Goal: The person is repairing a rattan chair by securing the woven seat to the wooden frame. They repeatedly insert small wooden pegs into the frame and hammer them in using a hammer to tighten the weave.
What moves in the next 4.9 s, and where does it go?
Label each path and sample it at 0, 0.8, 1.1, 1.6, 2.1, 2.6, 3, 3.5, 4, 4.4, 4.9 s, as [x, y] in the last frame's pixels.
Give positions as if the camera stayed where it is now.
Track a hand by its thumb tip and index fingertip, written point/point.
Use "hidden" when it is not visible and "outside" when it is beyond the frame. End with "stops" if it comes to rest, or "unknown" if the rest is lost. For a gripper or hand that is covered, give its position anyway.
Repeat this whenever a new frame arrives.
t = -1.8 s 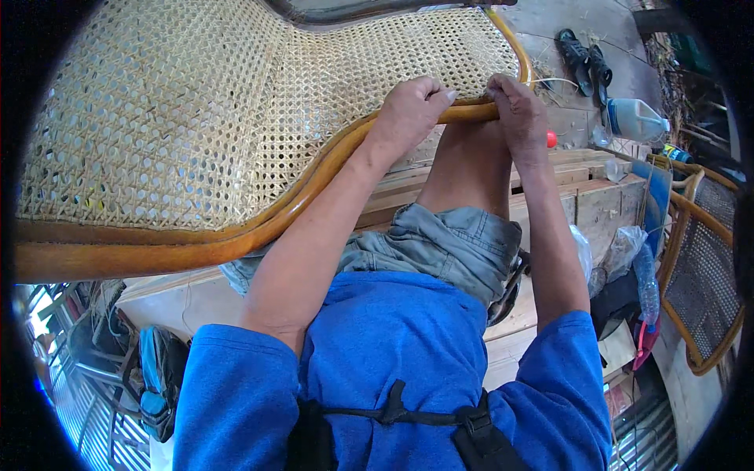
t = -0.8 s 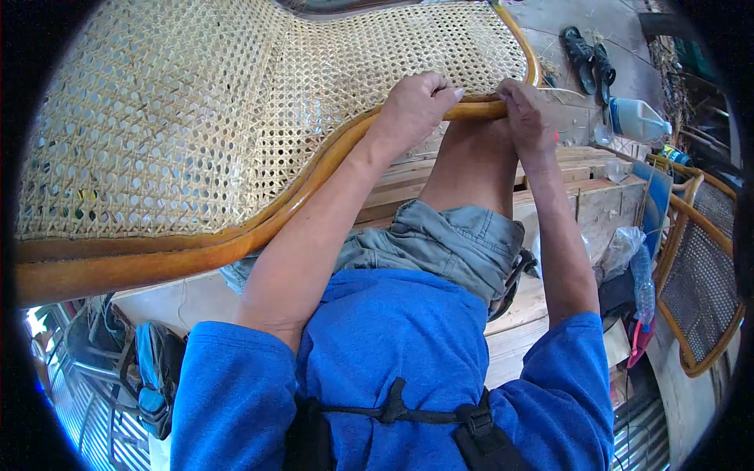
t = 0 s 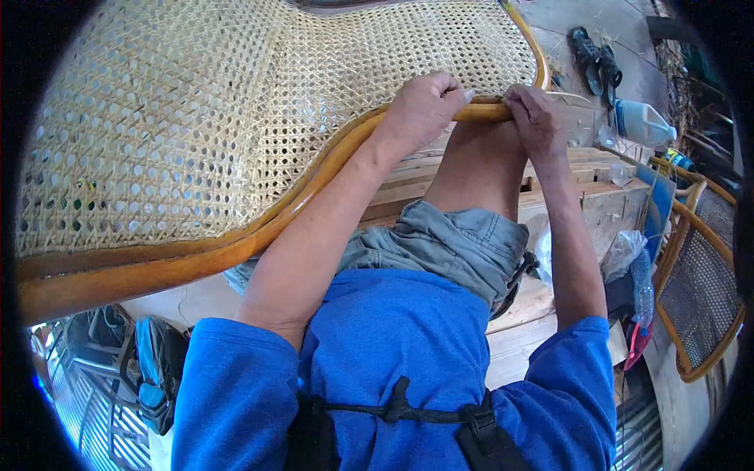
thin rattan strand: [558, 94] [563, 93] [557, 69] [556, 41] [545, 40] [543, 45] [543, 43] [552, 47] [566, 98] [567, 100] [571, 89]
left hand: [470, 95]/[462, 99] [496, 81]/[487, 75] [514, 96]/[514, 91] [510, 89]/[505, 87] [509, 89]/[505, 89] [508, 87]/[507, 91] [506, 78]/[505, 83] [511, 81]/[507, 86] [534, 86]/[529, 86] [540, 89]/[533, 89] [539, 88]/[542, 82]
right hand: [508, 100]/[510, 91] [563, 96]/[562, 96] [583, 56]/[579, 51] [527, 103]/[527, 96] [514, 100]/[511, 91] [515, 103]/[509, 90] [511, 103]/[504, 91] [512, 101]/[512, 90] [512, 103]/[507, 89] [515, 114]/[508, 97] [512, 106]/[506, 91]

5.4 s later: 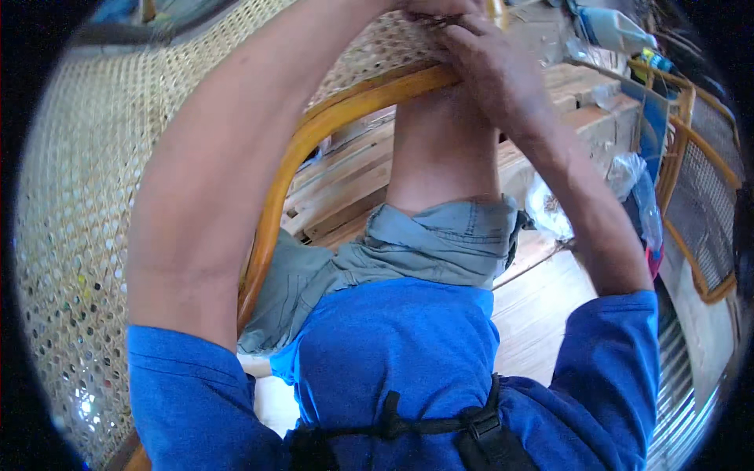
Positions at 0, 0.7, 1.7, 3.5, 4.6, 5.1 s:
black claw hammer: hidden [509, 266] [523, 121] [520, 164] [508, 273] hidden
handful of small wooden pegs: hidden hidden hidden hidden [373, 112] [420, 152]
left hand: [477, 20]/[468, 17] [480, 38]/[479, 34] [487, 32]/[473, 32] [300, 16]/[321, 37] [308, 39]/[434, 56] [331, 63]/[491, 112]
right hand: [456, 47]/[441, 37] [502, 266]/[507, 256] [508, 155]/[518, 159] [506, 151]/[507, 157] [494, 259]/[497, 250] [504, 179]/[510, 161]

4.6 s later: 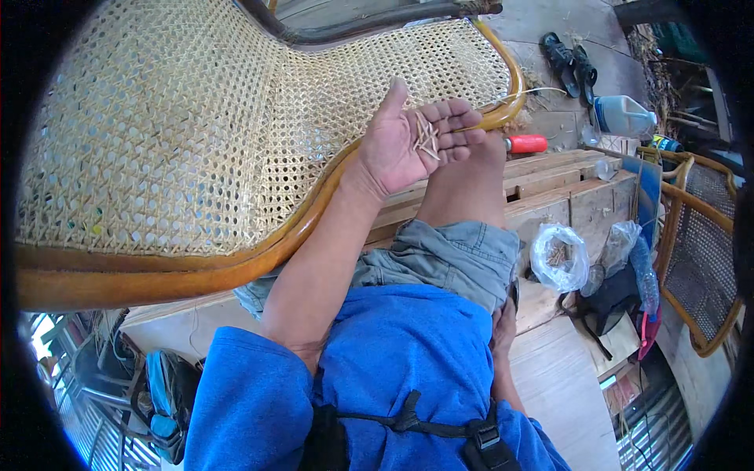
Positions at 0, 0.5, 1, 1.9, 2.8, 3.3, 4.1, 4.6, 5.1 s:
thin rattan strand: [533, 89] [533, 89] [533, 89] [533, 89] [533, 66] [525, 64] [542, 90] [543, 86] [541, 64]
handful of small wooden pegs: [425, 137] [452, 167] [448, 163] hidden hidden hidden hidden hidden hidden
small wooden peg: hidden hidden hidden [511, 142] [489, 100] hidden hidden hidden hidden
left hand: [395, 80]/[469, 106] [408, 97]/[501, 144] [399, 103]/[496, 136] [473, 102]/[476, 121] [505, 97]/[491, 95] [501, 92]/[495, 95] [516, 96]/[508, 93] [518, 98]/[511, 93] [514, 95]/[503, 90]
right hand: [498, 306]/[502, 299] [508, 191]/[512, 174] [467, 191]/[464, 176] [520, 152]/[519, 144] [497, 103]/[492, 92] [489, 104]/[485, 95] [494, 109]/[489, 97] [499, 115]/[489, 100] [495, 109]/[492, 103]

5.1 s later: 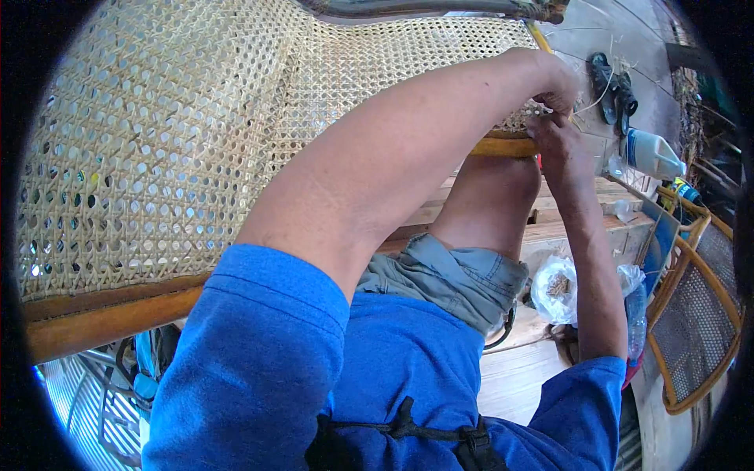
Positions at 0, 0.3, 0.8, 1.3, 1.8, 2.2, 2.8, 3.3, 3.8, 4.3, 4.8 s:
thin rattan strand: [597, 99] [587, 65] [598, 113] stops
handful of small wooden pegs: hidden hidden hidden hidden [467, 136] [484, 149] [482, 158] hidden hidden hidden hidden
small wooden peg: hidden hidden hidden hidden hidden hidden hidden [511, 142] [509, 148] [506, 171] [529, 159]
left hand: [559, 120]/[547, 110] [554, 86]/[548, 73] [509, 92]/[493, 91] [468, 82]/[479, 97] [446, 68]/[518, 123] [466, 74]/[528, 139] [487, 92]/[519, 146] [504, 142]/[510, 163] [513, 145]/[507, 164] [507, 163]/[503, 179] [504, 158]/[506, 161]
right hand: [536, 132]/[534, 124] [536, 123]/[531, 122] [527, 113]/[527, 113] [557, 179]/[557, 171] [513, 148]/[514, 131] [507, 135]/[506, 130] [509, 144]/[510, 129] [522, 145]/[519, 145] [514, 155]/[509, 140] [515, 169]/[509, 158] [543, 165]/[542, 155]

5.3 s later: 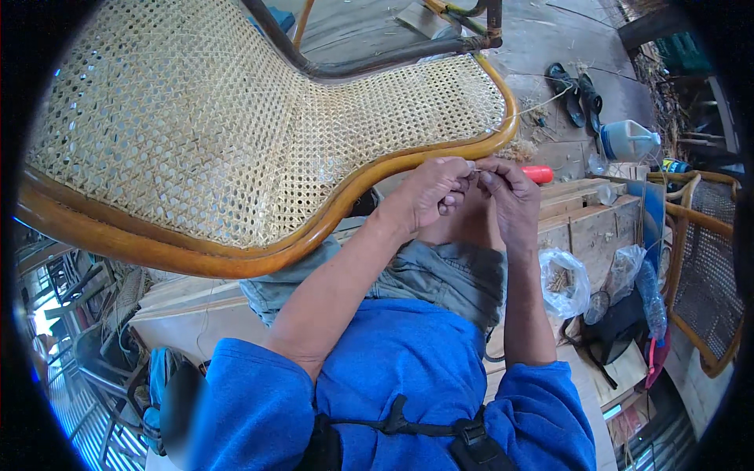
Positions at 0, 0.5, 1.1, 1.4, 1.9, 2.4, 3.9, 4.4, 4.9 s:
small wooden peg: [477, 171] [493, 128] hidden hidden hidden hidden hidden hidden hidden
left hand: [471, 166]/[468, 171] [439, 140]/[438, 154] [437, 138]/[437, 153] [437, 139]/[438, 153] [441, 141]/[442, 153] [444, 140]/[446, 156] [444, 143]/[445, 157] [433, 139]/[444, 147] [455, 100]/[450, 114]
right hand: [485, 175]/[483, 166] [498, 127]/[497, 120] [493, 125]/[488, 122] [492, 126]/[492, 119] [492, 126]/[493, 117] [498, 131]/[494, 124] [502, 137]/[494, 133] [550, 185]/[553, 180] [506, 307]/[510, 306]

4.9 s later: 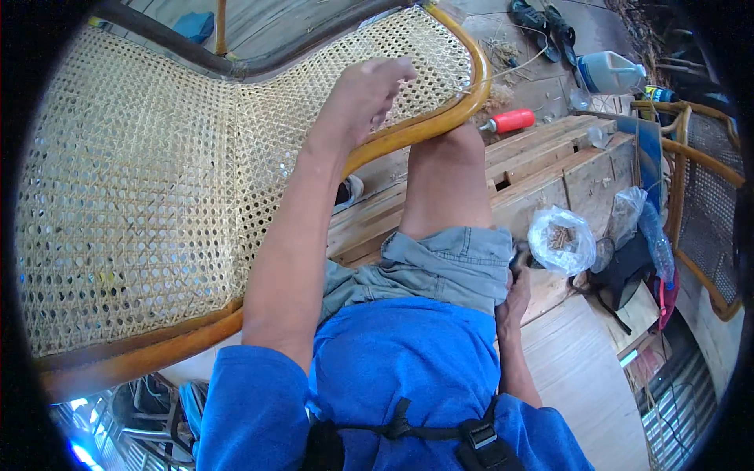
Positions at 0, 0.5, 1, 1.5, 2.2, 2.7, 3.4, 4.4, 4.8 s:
black claw hammer: [515, 277] [528, 273] [530, 241] [528, 167] [499, 155] [505, 143] [498, 142] [510, 202] [512, 294]
left hand: [412, 66]/[410, 81] [481, 91]/[467, 86] [464, 96]/[454, 90] [461, 66]/[444, 83] [440, 58]/[435, 73] [442, 58]/[431, 73] [440, 56]/[432, 71] [426, 51]/[424, 66] [431, 68]/[421, 77]
right hand: [509, 272]/[513, 269] [540, 248]/[531, 240] [530, 229]/[525, 219] [529, 172]/[517, 176] [501, 155]/[502, 177] [507, 147]/[513, 171] [503, 154]/[512, 176] [506, 213]/[511, 224] [511, 294]/[522, 282]

